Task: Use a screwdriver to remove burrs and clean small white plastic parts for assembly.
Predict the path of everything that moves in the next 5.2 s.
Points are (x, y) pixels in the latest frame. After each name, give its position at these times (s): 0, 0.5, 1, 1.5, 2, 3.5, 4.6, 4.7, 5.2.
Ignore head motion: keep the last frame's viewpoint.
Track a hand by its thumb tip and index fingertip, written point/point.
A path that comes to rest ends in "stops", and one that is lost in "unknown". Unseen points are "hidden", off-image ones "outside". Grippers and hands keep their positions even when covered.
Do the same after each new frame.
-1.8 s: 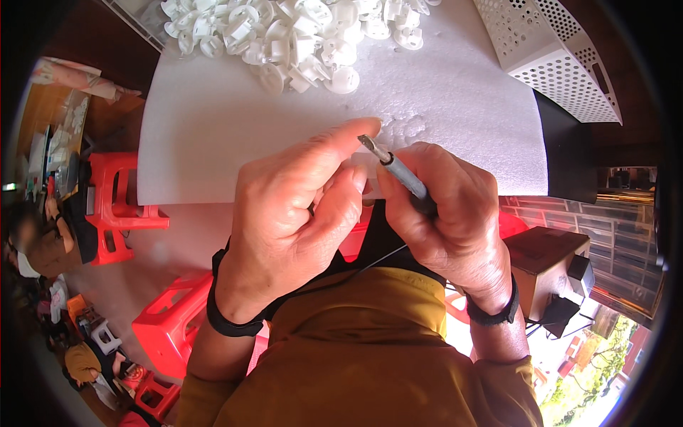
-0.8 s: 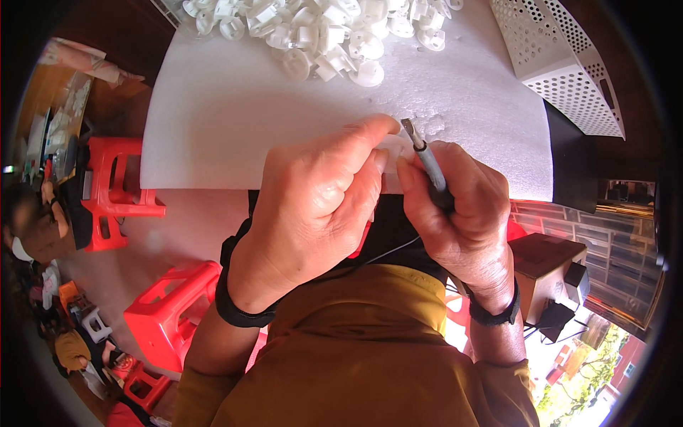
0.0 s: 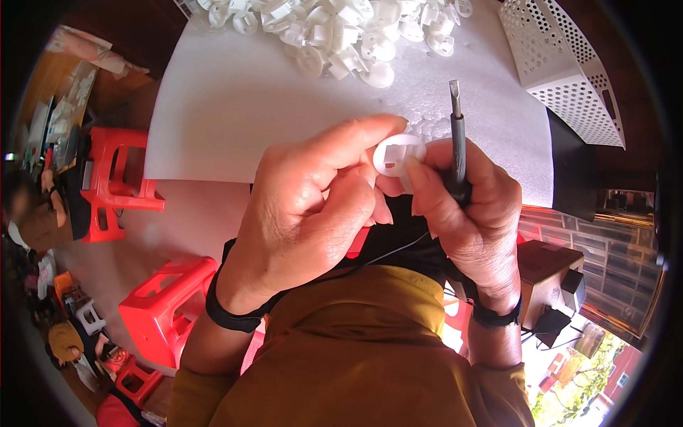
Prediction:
gray and black flathead screwdriver: (459, 158) (424, 181) (459, 169) (467, 156) (453, 154) (436, 185) (423, 196) (422, 195) (441, 204)
small round white plastic part: (399, 155) (376, 156) (411, 164) (411, 167) (411, 168) (397, 128) (384, 133) (386, 131) (381, 126)
left hand: (368, 167)/(394, 123) (376, 157)/(393, 139) (387, 174)/(409, 138) (397, 176)/(414, 137) (399, 181)/(418, 144) (385, 131)/(400, 108) (369, 135)/(388, 116) (367, 134)/(387, 111) (361, 127)/(384, 98)
right hand: (411, 173)/(419, 170) (404, 183)/(413, 172) (421, 180)/(431, 173) (416, 186)/(419, 182) (411, 180)/(412, 179) (442, 209)/(441, 191) (418, 213)/(415, 222) (416, 214)/(412, 216) (435, 223)/(433, 201)

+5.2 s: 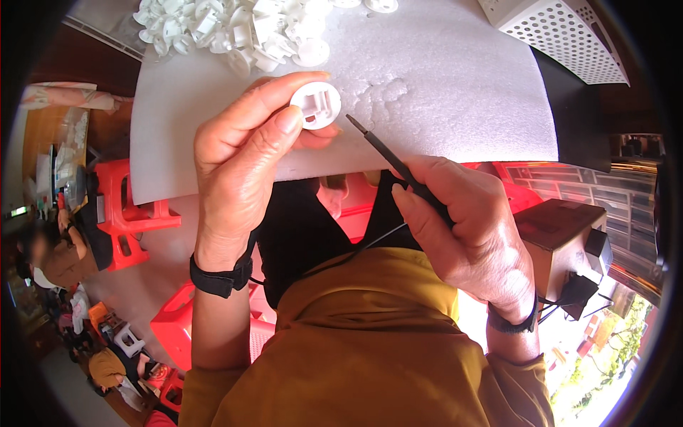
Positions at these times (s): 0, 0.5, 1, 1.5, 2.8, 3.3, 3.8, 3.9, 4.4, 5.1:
gray and black flathead screwdriver: (407, 175) (393, 171) (381, 164) (406, 133) outside outside outside outside outside (332, 85)
small round white plastic part: (316, 106) (321, 108) (333, 113) (364, 140) hidden hidden hidden hidden hidden hidden
left hand: (290, 113)/(316, 76) (297, 114)/(320, 81) (316, 122)/(334, 88) (328, 149)/(357, 107) (223, 108)/(201, 66) (232, 81)/(220, 45) (273, 59)/(259, 28) (280, 60)/(262, 28) (255, 90)/(233, 50) (246, 142)/(244, 101)
right hand: (403, 198)/(398, 173) (398, 197)/(393, 173) (400, 190)/(392, 170) (372, 169)/(399, 162) outside outside outside outside outside (336, 108)/(358, 99)

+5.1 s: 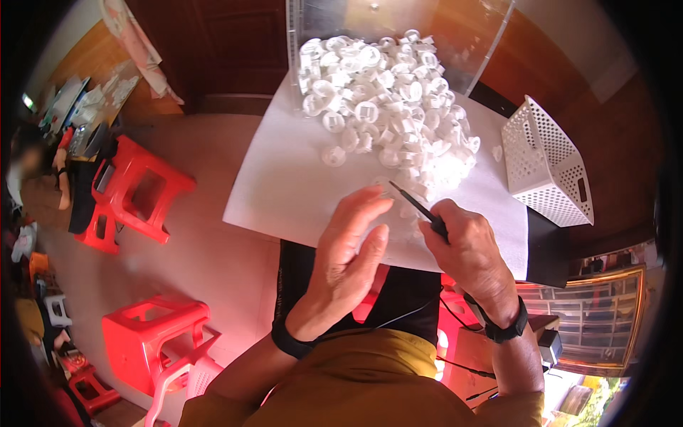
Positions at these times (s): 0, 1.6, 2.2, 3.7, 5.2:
gray and black flathead screwdriver: (426, 212) (472, 231) (454, 248) (444, 252) (438, 258)
small round white plastic part: hidden (427, 241) (428, 251) (421, 257) (412, 253)
left hand: (384, 230)/(389, 203) (423, 226)/(430, 227) (439, 235)/(431, 244) (434, 235)/(419, 248) (397, 252)/(408, 235)
right hand: (425, 227)/(436, 226) (443, 247)/(439, 246) (430, 266)/(430, 258) (419, 269)/(420, 268) (415, 268)/(421, 262)

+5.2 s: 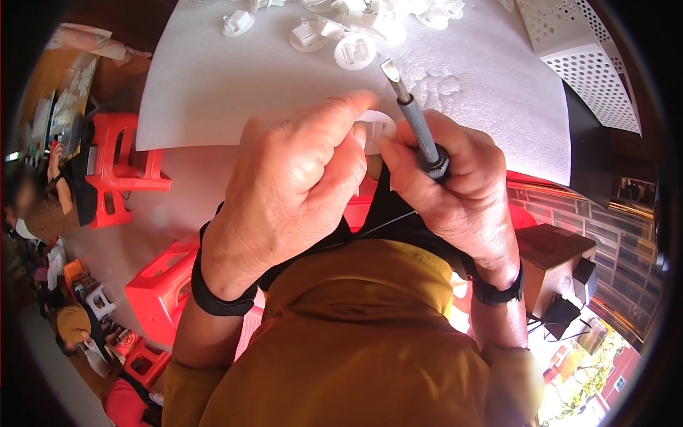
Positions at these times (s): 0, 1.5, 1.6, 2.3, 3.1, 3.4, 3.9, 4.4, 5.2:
gray and black flathead screwdriver: (424, 137) (414, 140) (413, 141) (439, 116) (404, 100) (403, 77) (414, 65) (438, 126) (435, 123)
small round white plastic part: (375, 131) (366, 134) (366, 135) (371, 125) (371, 111) (365, 100) (368, 89) (355, 64) (357, 67)
left hand: (345, 131)/(366, 103) (353, 133)/(378, 121) (351, 134)/(377, 123) (353, 118)/(371, 98) (346, 100)/(367, 94) (343, 89)/(363, 78) (352, 78)/(369, 70) (343, 59)/(355, 51) (350, 65)/(359, 55)
right hand: (385, 156)/(393, 146) (383, 154)/(391, 146) (384, 155)/(392, 147) (387, 152)/(389, 143) (392, 132)/(396, 130) (382, 119)/(388, 116) (381, 106)/(387, 99) (439, 154)/(441, 134) (444, 144)/(445, 125)

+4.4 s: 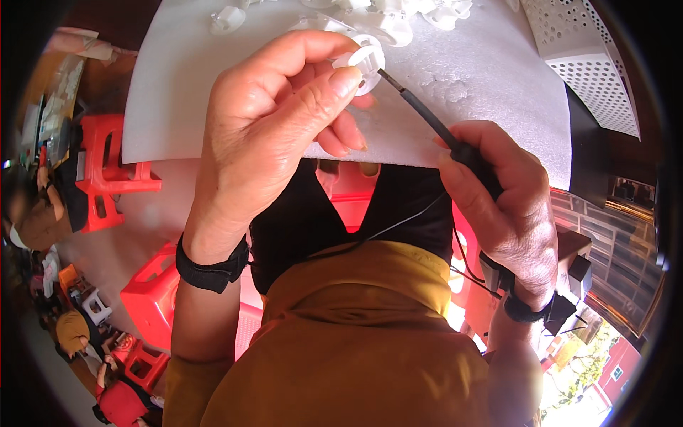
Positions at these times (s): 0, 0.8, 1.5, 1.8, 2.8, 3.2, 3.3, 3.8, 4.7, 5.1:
gray and black flathead screwdriver: (445, 135) (442, 132) (445, 132) (445, 134) (445, 141) (442, 141) (441, 143) (440, 138) (430, 138) (425, 136)
right hand: (447, 165)/(447, 143) (452, 155)/(453, 134) (456, 155)/(455, 132) (456, 156)/(454, 134) (451, 161)/(457, 144) (448, 159)/(454, 146) (449, 161)/(452, 144) (449, 159)/(454, 145) (442, 160)/(446, 148) (439, 157)/(436, 137)

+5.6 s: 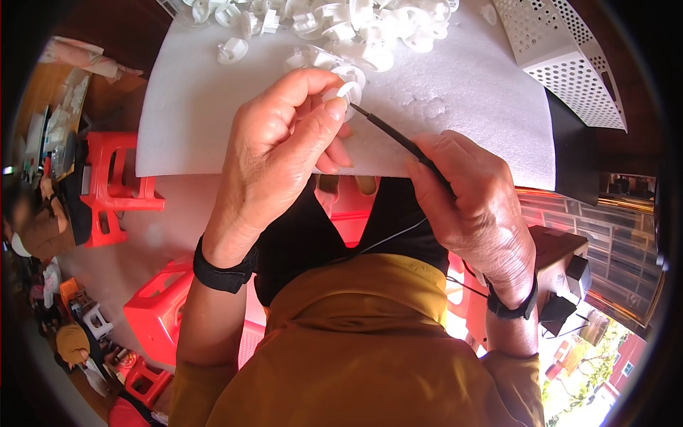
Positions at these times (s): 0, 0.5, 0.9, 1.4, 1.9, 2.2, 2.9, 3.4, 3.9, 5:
gray and black flathead screwdriver: (413, 149) (408, 146) (409, 147) (413, 149) (432, 149) (436, 152) (421, 161) (427, 156) (424, 149) (416, 147)
left hand: (343, 101)/(350, 89) (339, 99)/(346, 88) (342, 100)/(348, 89) (343, 101)/(349, 89) (327, 99)/(347, 90) (331, 101)/(346, 88) (325, 102)/(340, 85) (326, 101)/(343, 88) (329, 99)/(342, 89) (332, 101)/(342, 91)
right hand: (421, 170)/(425, 158) (423, 165)/(418, 153) (422, 166)/(420, 152) (420, 167)/(423, 155) (433, 169)/(434, 160) (442, 171)/(442, 162) (429, 180)/(430, 169) (435, 177)/(436, 166) (436, 167)/(431, 143) (430, 167)/(428, 144)

